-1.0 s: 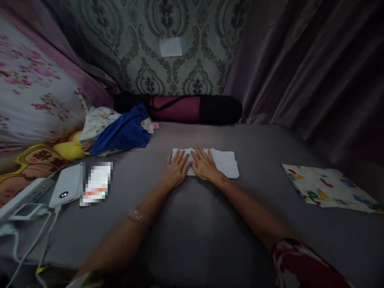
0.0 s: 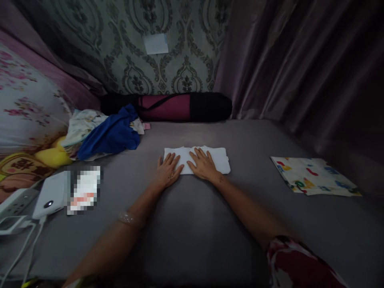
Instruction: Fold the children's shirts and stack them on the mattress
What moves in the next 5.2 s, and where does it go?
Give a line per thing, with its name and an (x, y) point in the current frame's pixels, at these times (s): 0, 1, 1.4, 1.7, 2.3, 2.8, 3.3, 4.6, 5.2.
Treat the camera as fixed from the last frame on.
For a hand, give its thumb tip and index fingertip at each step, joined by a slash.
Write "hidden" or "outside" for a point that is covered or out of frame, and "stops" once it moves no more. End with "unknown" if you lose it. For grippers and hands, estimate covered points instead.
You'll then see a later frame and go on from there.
white child's shirt: (197, 160) (197, 160) (197, 160) (197, 160) (197, 161) (198, 161) (206, 162) (197, 161) (195, 160)
left hand: (182, 166)/(180, 157) (179, 164)/(175, 156) (182, 156)/(179, 149) (182, 157)/(179, 151) (175, 154)/(177, 150) (177, 151)/(178, 148) (174, 154)/(175, 152) (167, 171)/(174, 169) (190, 158)/(189, 150)
right hand: (189, 163)/(190, 153) (206, 157)/(207, 149) (210, 154)/(212, 148) (210, 155)/(212, 148) (220, 152)/(214, 150) (219, 152)/(214, 149) (228, 151)/(224, 150) (220, 167)/(218, 169) (193, 158)/(191, 149)

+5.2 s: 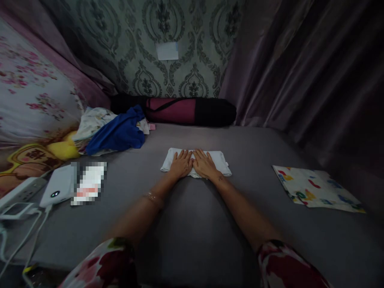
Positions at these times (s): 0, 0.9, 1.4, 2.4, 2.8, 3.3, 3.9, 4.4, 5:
left hand: (192, 160)/(192, 152) (191, 159)/(188, 153) (181, 157)/(177, 151) (173, 159)/(173, 154) (172, 160)/(172, 153) (172, 159)/(171, 152) (163, 153)/(166, 150) (163, 151)/(165, 150) (178, 163)/(180, 156)
right hand: (194, 160)/(193, 152) (198, 159)/(199, 151) (207, 158)/(210, 151) (197, 157)/(198, 151) (189, 159)/(192, 151) (180, 159)/(183, 151) (172, 158)/(176, 150) (166, 161)/(168, 151) (184, 160)/(183, 153)

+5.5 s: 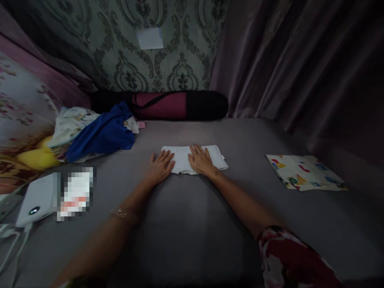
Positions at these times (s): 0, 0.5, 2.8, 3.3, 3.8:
white child's shirt: (193, 158) (193, 158) (302, 161) (351, 173) (331, 176)
left hand: (173, 162)/(174, 155) (173, 163)/(173, 155) (246, 144)/(241, 139) (289, 155)/(283, 149) (290, 167)/(285, 160)
right hand: (189, 155)/(190, 147) (201, 154)/(203, 146) (292, 157)/(289, 156) unknown

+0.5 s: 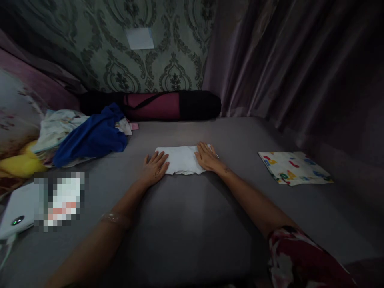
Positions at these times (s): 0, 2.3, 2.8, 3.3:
white child's shirt: (185, 159) (289, 156) (333, 166) (317, 169)
left hand: (167, 163)/(168, 155) (238, 142)/(233, 137) (279, 151)/(274, 145) (280, 163)/(276, 156)
right hand: (196, 153)/(197, 145) (281, 153)/(279, 152) unknown

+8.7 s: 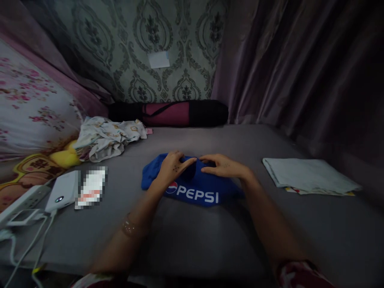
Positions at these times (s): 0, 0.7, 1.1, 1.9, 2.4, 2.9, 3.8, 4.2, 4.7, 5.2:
blue Pepsi T-shirt: (192, 182) (192, 180) (192, 182) (192, 176) (192, 162) (190, 127) (199, 159) (200, 146) (194, 119) (194, 132)
left hand: (196, 159)/(184, 165) (168, 154)/(170, 154) (175, 166)/(177, 163) (168, 152)/(170, 152) (157, 138)/(156, 137) (135, 88)/(143, 89) (168, 113)/(163, 111) (146, 84)/(150, 82) (151, 87)/(155, 88) (160, 102)/(164, 103)
right hand: (202, 170)/(196, 164) (209, 156)/(209, 162) (210, 161)/(210, 167) (213, 157)/(212, 163) (221, 131)/(216, 133) (234, 82)/(228, 84) (240, 101)/(236, 103) (253, 80)/(244, 83) (238, 82)/(233, 84) (227, 101)/(223, 102)

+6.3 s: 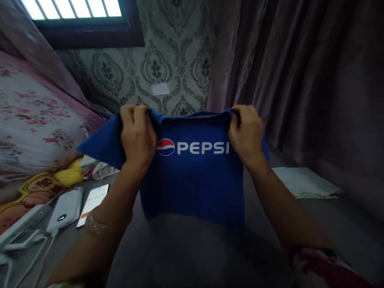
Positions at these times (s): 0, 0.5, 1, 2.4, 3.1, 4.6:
blue Pepsi T-shirt: (192, 170) (195, 194) (192, 192) (191, 189) (191, 191) (191, 192)
left hand: (147, 115)/(152, 110) (172, 155)/(173, 156) (172, 155)/(172, 156) (170, 158)/(166, 158) (158, 161)/(156, 161) (157, 161)/(156, 161)
right hand: (235, 112)/(228, 109) (210, 153)/(209, 153) (207, 153)/(206, 155) (214, 159)/(214, 158) (212, 159)/(212, 157) unknown

